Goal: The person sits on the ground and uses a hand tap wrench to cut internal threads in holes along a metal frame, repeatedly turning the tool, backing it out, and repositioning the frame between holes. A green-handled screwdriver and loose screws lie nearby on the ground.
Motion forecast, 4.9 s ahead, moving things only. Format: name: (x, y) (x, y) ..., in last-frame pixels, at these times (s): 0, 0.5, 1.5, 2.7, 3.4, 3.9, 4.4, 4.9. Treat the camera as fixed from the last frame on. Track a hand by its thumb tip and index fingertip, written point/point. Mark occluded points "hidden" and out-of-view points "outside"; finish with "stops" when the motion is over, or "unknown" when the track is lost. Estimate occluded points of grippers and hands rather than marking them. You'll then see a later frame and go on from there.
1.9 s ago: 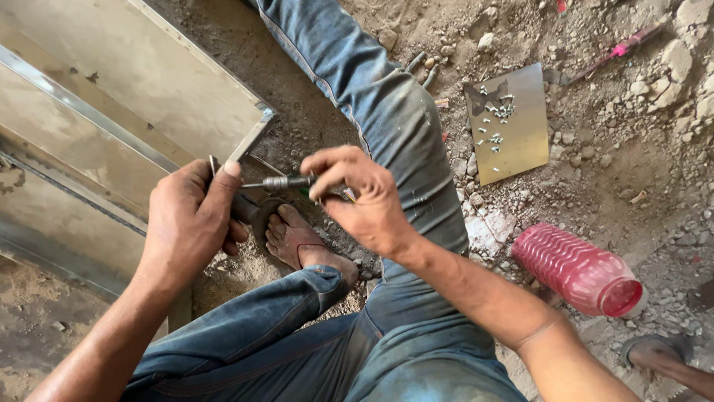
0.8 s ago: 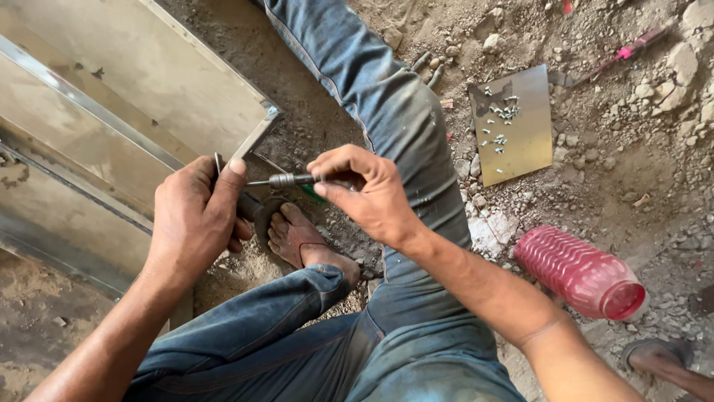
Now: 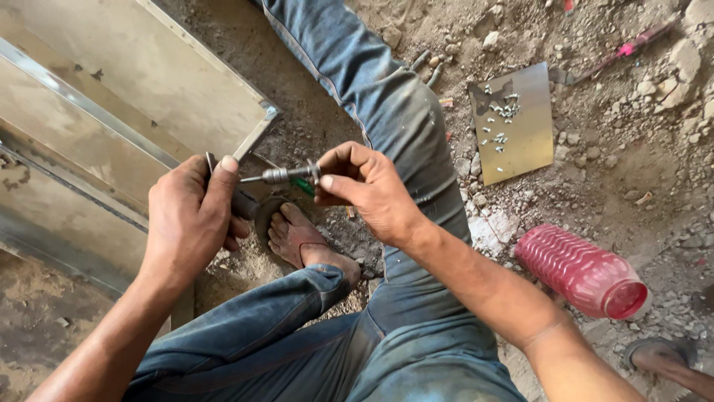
T-handle tap wrench: (282, 175) (293, 184) (292, 191) (526, 173) (532, 140) stops
small dark metal hinge piece: (236, 200) (250, 204) (238, 210) (173, 192) (180, 195) (190, 198) stops
small silver screw: hidden hidden hidden hidden hidden hidden (505, 131) (491, 164)
left hand: (235, 157)/(231, 193) (246, 163)/(254, 193) (239, 174)/(246, 200) (165, 154)/(177, 182) (175, 161)/(183, 185) (186, 164)/(196, 186) (187, 164)/(196, 182) (184, 165)/(190, 183)
right hand: (327, 172)/(321, 168) (326, 189)/(321, 190) (333, 196)/(322, 176) (546, 168)/(541, 163) (534, 132)/(542, 121) (502, 118)/(508, 110) (507, 133)/(515, 135) (484, 163)/(506, 169)

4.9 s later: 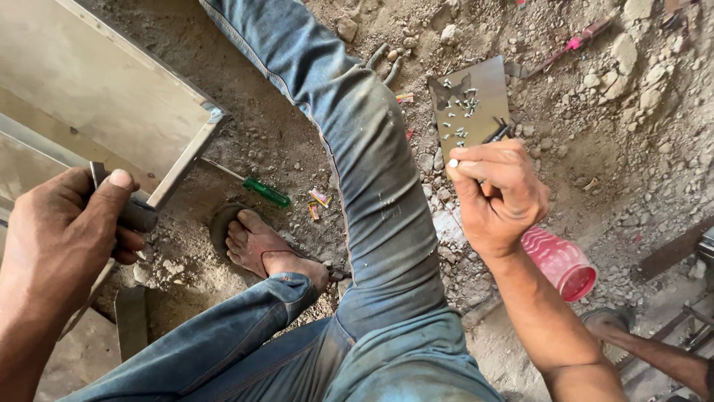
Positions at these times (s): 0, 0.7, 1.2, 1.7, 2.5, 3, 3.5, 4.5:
small dark metal hinge piece: (129, 210) (125, 212) (147, 146) (198, 171) hidden hidden hidden hidden
small silver screw: (454, 163) (429, 154) (249, 170) hidden hidden hidden hidden hidden
left hand: (122, 177)/(133, 196) (125, 174)/(136, 188) (129, 124)/(126, 118) (176, 151)/(162, 164) (143, 150)/(156, 140) (140, 157)/(155, 145) (131, 143)/(160, 138) (130, 152)/(160, 142)
right hand: (447, 161)/(468, 168) (427, 161)/(433, 148) (245, 167)/(243, 165) (232, 174)/(228, 178) (222, 152)/(219, 157) (220, 152)/(217, 156) (218, 152)/(212, 156) (209, 143)/(209, 145)

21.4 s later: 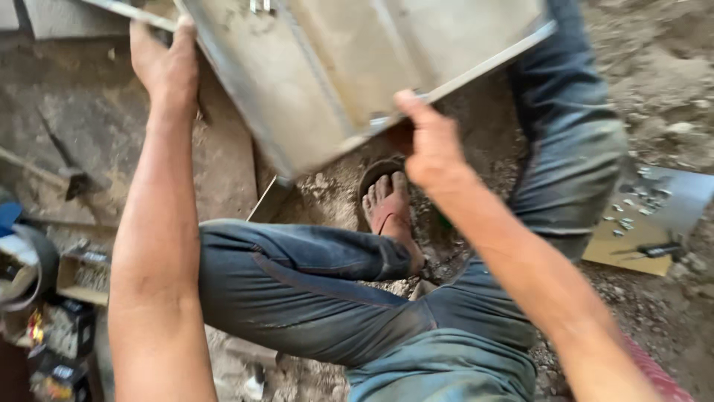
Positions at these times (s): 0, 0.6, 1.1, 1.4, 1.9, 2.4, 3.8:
rectangular sheet-metal frame panel: (351, 50) (525, 61) outside outside outside outside outside
left hand: outside (394, 83)/(397, 64) (615, 107)/(618, 84) outside (494, 58)/(485, 4) (289, 50)/(269, 16) (265, 62)/(252, 27)
right hand: (399, 78)/(397, 83) outside outside outside outside outside outside

